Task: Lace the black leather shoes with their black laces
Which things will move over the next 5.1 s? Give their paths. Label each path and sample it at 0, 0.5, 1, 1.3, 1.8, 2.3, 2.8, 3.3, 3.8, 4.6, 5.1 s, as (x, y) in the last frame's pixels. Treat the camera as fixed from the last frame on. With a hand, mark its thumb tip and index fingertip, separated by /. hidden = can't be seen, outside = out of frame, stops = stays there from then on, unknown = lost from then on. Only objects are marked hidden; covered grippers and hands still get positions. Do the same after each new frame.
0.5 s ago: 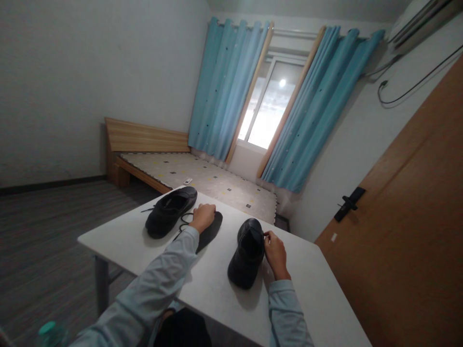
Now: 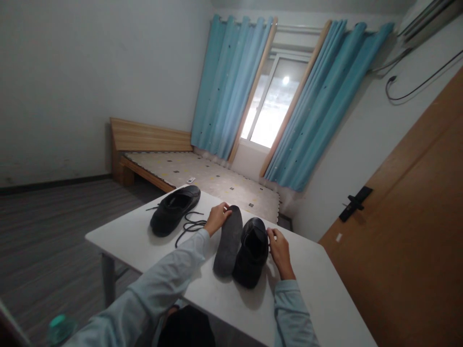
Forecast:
dark gray insole: (229, 242) (225, 251) (225, 251) (225, 251) (225, 251) (225, 251) (225, 251) (225, 251) (224, 253) (227, 261) (221, 261)
loose black shoelace: (192, 225) (192, 225) (197, 225) (204, 227) (213, 230) (231, 213) (229, 214) (244, 243) stops
left hand: (231, 212)/(229, 210) (228, 215)/(226, 212) (210, 230)/(209, 220) (208, 230)/(211, 221) (221, 224)/(222, 222) (239, 207)/(237, 205) (235, 226)/(244, 217) (229, 225)/(236, 215) (230, 221)/(232, 215) (230, 229)/(230, 232) (227, 236)/(224, 239)
right hand: (269, 230)/(265, 233) (267, 229)/(264, 229) (267, 229)/(264, 230) (268, 228)/(265, 229) (267, 228)/(264, 230) (267, 228)/(264, 229) (266, 228)/(263, 229) (266, 228)/(263, 229) (266, 228)/(263, 229) (267, 229)/(264, 229) (259, 237)/(259, 227)

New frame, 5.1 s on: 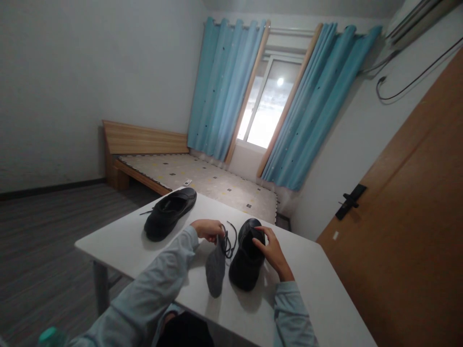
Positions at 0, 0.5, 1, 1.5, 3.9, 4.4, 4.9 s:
dark gray insole: (216, 265) (226, 256) (258, 272) (257, 295) (260, 264) hidden hidden
unlaced black leather shoe: (247, 254) (251, 256) (235, 275) (239, 272) (249, 274) (248, 272) (250, 268)
left hand: (222, 239)/(220, 242) (224, 223)/(233, 226) (251, 211)/(255, 208) (256, 235)/(259, 236) (276, 248)/(278, 246) unknown
right hand: (255, 238)/(255, 229) (261, 242)/(257, 233) (261, 239)/(258, 235) (264, 238)/(259, 236) (264, 234)/(259, 233) stops

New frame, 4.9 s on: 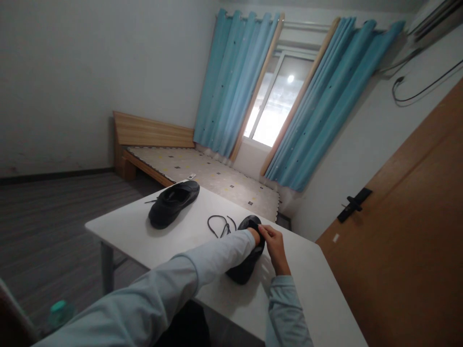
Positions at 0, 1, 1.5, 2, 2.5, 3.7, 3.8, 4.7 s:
unlaced black leather shoe: (247, 259) (247, 257) (246, 257) (244, 258) (249, 253) (241, 253) stops
right hand: (260, 227)/(255, 226) (259, 226)/(255, 225) (260, 226)/(256, 225) (261, 226)/(256, 226) (260, 226)/(257, 226) (256, 236)/(248, 227) (256, 237)/(246, 227) (250, 230)/(250, 222)

